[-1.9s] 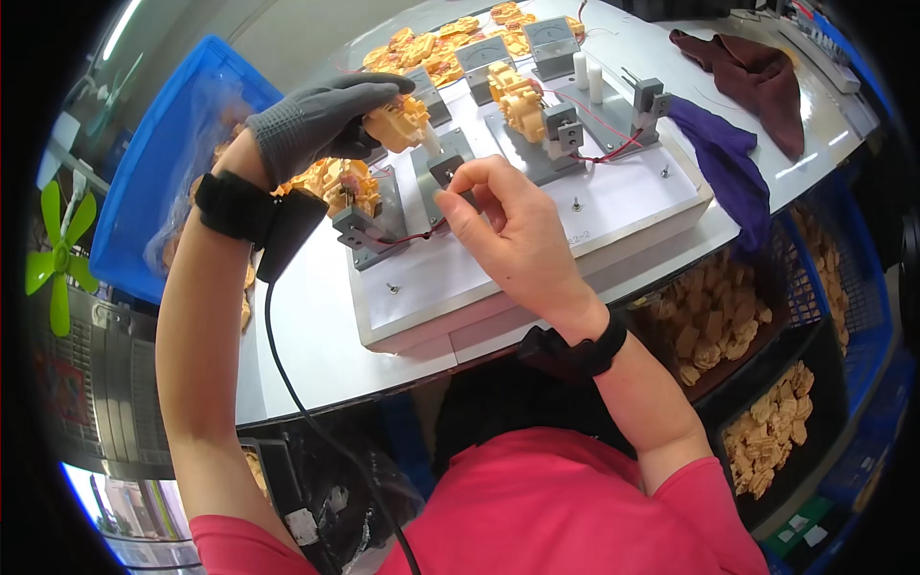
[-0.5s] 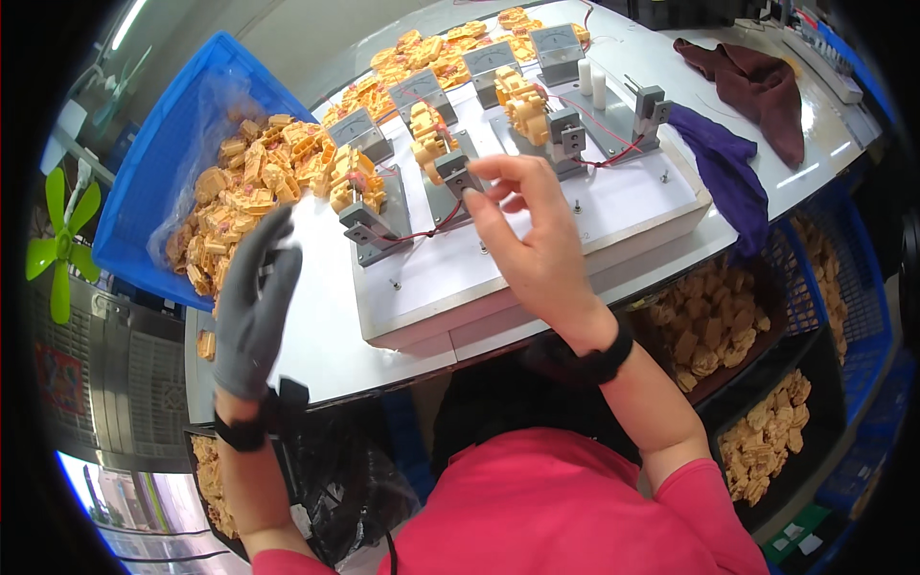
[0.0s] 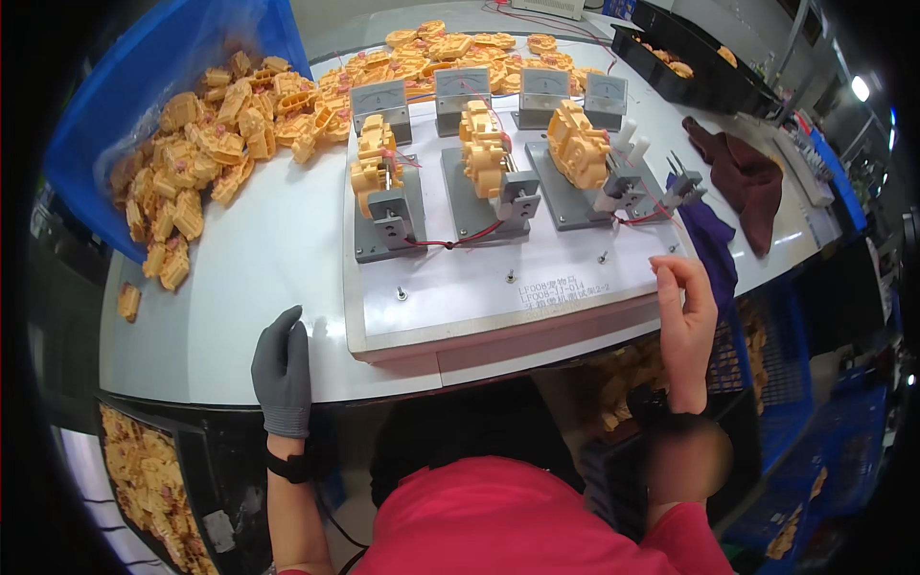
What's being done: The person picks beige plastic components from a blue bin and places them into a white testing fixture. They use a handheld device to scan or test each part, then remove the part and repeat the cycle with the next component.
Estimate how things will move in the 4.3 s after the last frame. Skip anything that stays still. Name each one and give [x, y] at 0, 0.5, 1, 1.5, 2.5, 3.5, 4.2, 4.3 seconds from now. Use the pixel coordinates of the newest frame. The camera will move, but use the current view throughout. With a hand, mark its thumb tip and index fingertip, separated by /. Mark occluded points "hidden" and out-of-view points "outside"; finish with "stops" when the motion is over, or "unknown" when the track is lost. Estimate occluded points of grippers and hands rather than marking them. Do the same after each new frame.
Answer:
right hand: [662, 273]/[657, 265] [646, 273]/[640, 262] [633, 269]/[629, 255] [597, 262]/[600, 258] [549, 280]/[560, 259] [502, 282]/[517, 282] [457, 298]/[455, 288] [471, 296]/[467, 285]

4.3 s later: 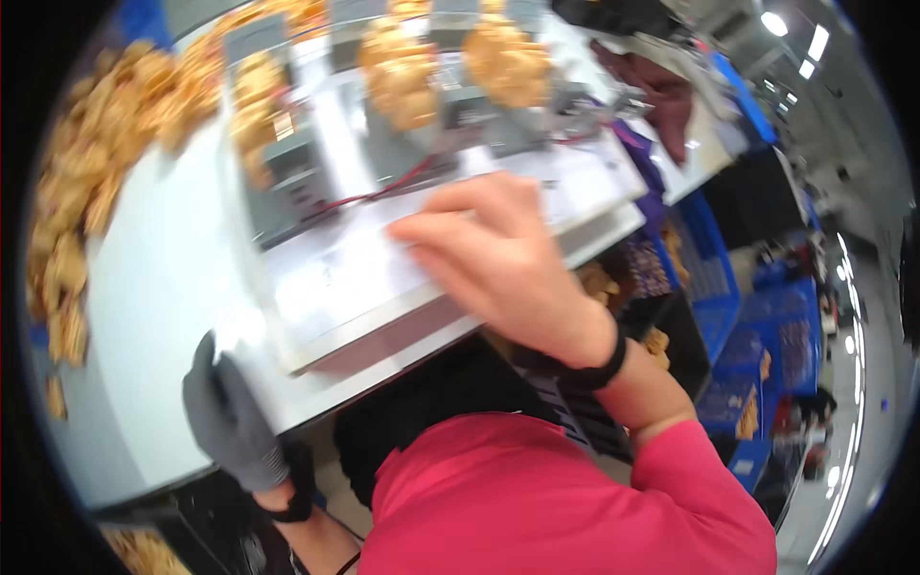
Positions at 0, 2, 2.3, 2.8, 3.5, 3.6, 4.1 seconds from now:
left hand: [214, 371]/[202, 347] [222, 372]/[206, 342] [222, 372]/[206, 342] [223, 368]/[207, 341] [210, 337]/[200, 324] [206, 334]/[195, 326] [200, 341]/[187, 336]
right hand: [411, 260]/[405, 248] [564, 181]/[561, 166] [471, 226]/[474, 215] [466, 221]/[466, 205] unknown

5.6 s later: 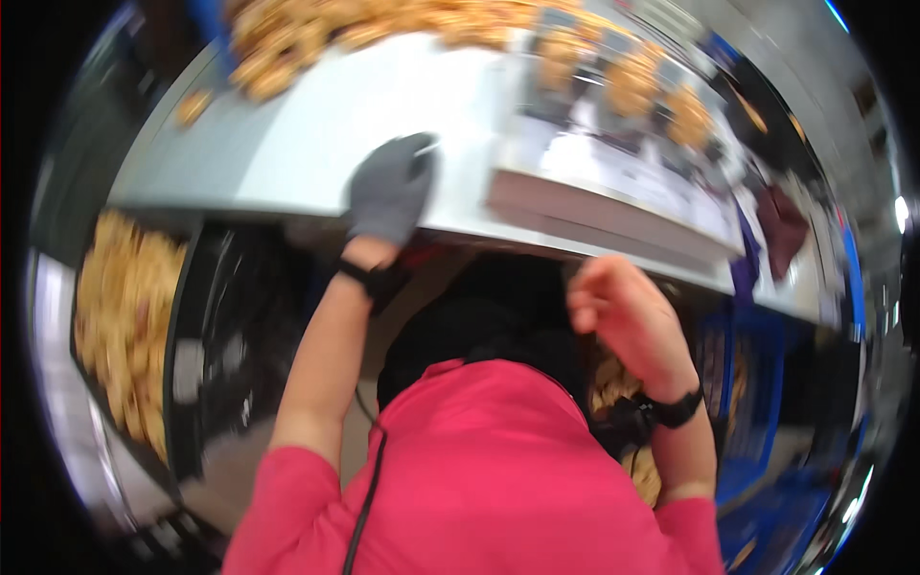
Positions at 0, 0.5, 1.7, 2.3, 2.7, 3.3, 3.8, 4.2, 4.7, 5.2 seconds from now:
left hand: [422, 156]/[421, 141] [438, 145]/[437, 137] [457, 130]/[460, 130] [454, 130]/[460, 129] [463, 131]/[469, 128] [434, 158]/[436, 148] [421, 155]/[421, 146] [414, 149]/[415, 137] [378, 121]/[379, 109] [366, 111]/[364, 101]
right hand: [614, 271]/[580, 277] [594, 255]/[583, 262] [538, 237]/[531, 243] [559, 240]/[552, 243] [568, 234]/[560, 235] [639, 253]/[619, 253] [657, 266]/[637, 259] [646, 277]/[622, 266] [670, 321]/[653, 304] [550, 317]/[535, 312]

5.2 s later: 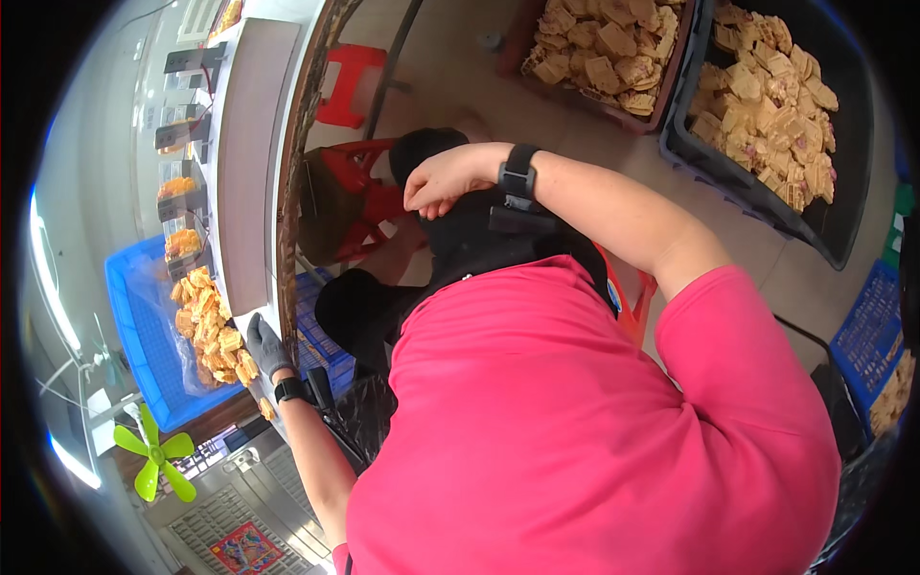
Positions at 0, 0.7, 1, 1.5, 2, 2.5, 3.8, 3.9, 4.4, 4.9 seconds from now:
left hand: [258, 321]/[257, 314] [267, 330]/[263, 319] [268, 336]/[264, 325] [251, 320]/[244, 310] [271, 322]/[267, 313] [286, 338]/[283, 330] [286, 333]/[281, 321] [286, 333]/[281, 322] [278, 327]/[277, 319] [273, 323]/[267, 310]
right hand: [407, 208]/[412, 213] [430, 214]/[435, 209] [430, 216]/[437, 213] [446, 202]/[455, 195] [201, 146]/[194, 146] [234, 150]/[225, 145] [244, 119]/[229, 126] [243, 119]/[230, 125] [232, 115]/[226, 120] [231, 118]/[223, 121]

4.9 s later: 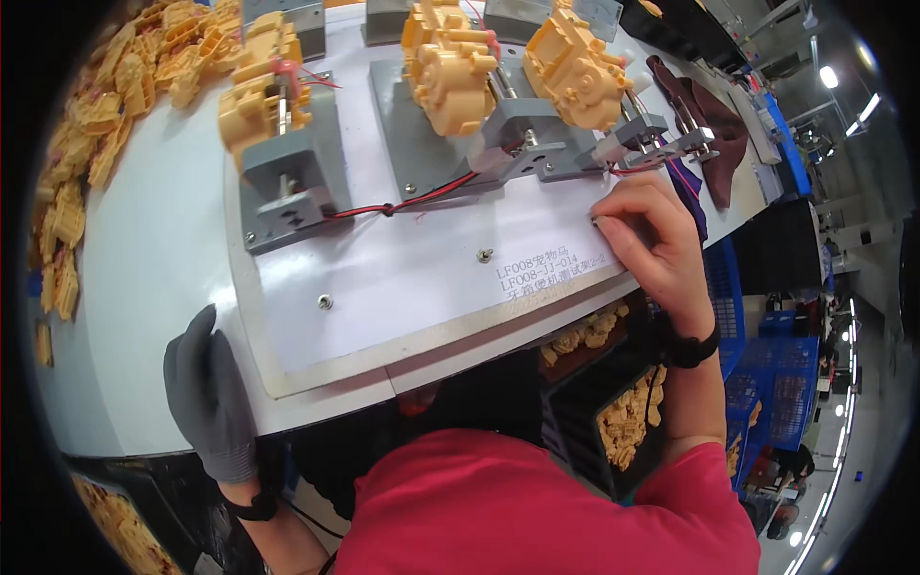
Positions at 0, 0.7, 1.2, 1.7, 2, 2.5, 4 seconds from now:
left hand: [210, 348]/[206, 313] [243, 363]/[226, 329] [296, 332]/[293, 305] [278, 345]/[265, 323] [287, 352]/[269, 325] [309, 349]/[296, 324] [339, 302]/[329, 289]
right hand: [606, 224]/[603, 207] [501, 255]/[504, 244] [486, 272]/[494, 254] [491, 285]/[494, 259] [482, 289]/[491, 256] [486, 283]/[492, 251] [491, 255]/[501, 229]

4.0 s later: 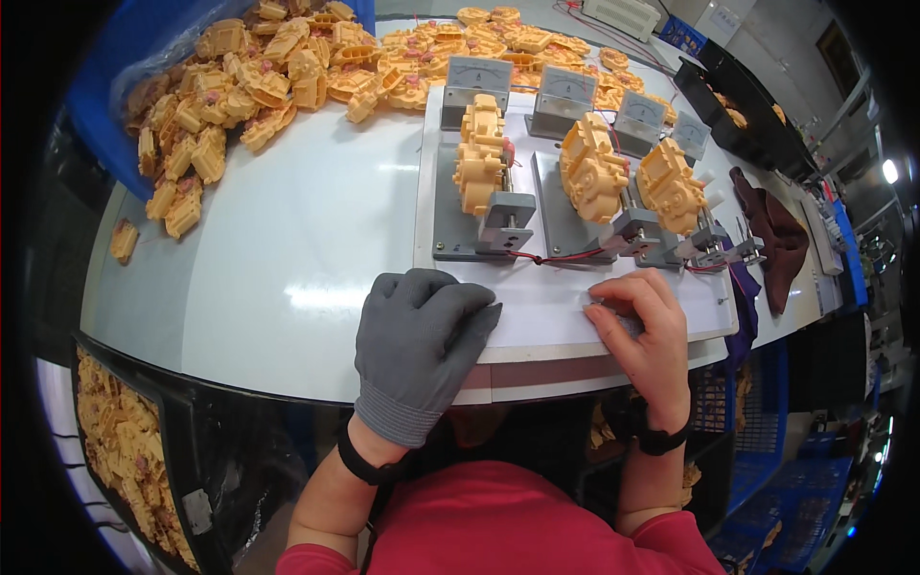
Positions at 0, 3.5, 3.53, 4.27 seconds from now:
left hand: [481, 313]/[478, 301] [419, 353]/[424, 312] [427, 360]/[435, 323] [431, 388]/[428, 365]
right hand: [592, 311]/[603, 293] [512, 262]/[524, 193] [511, 260]/[523, 190] [521, 235]/[526, 173]

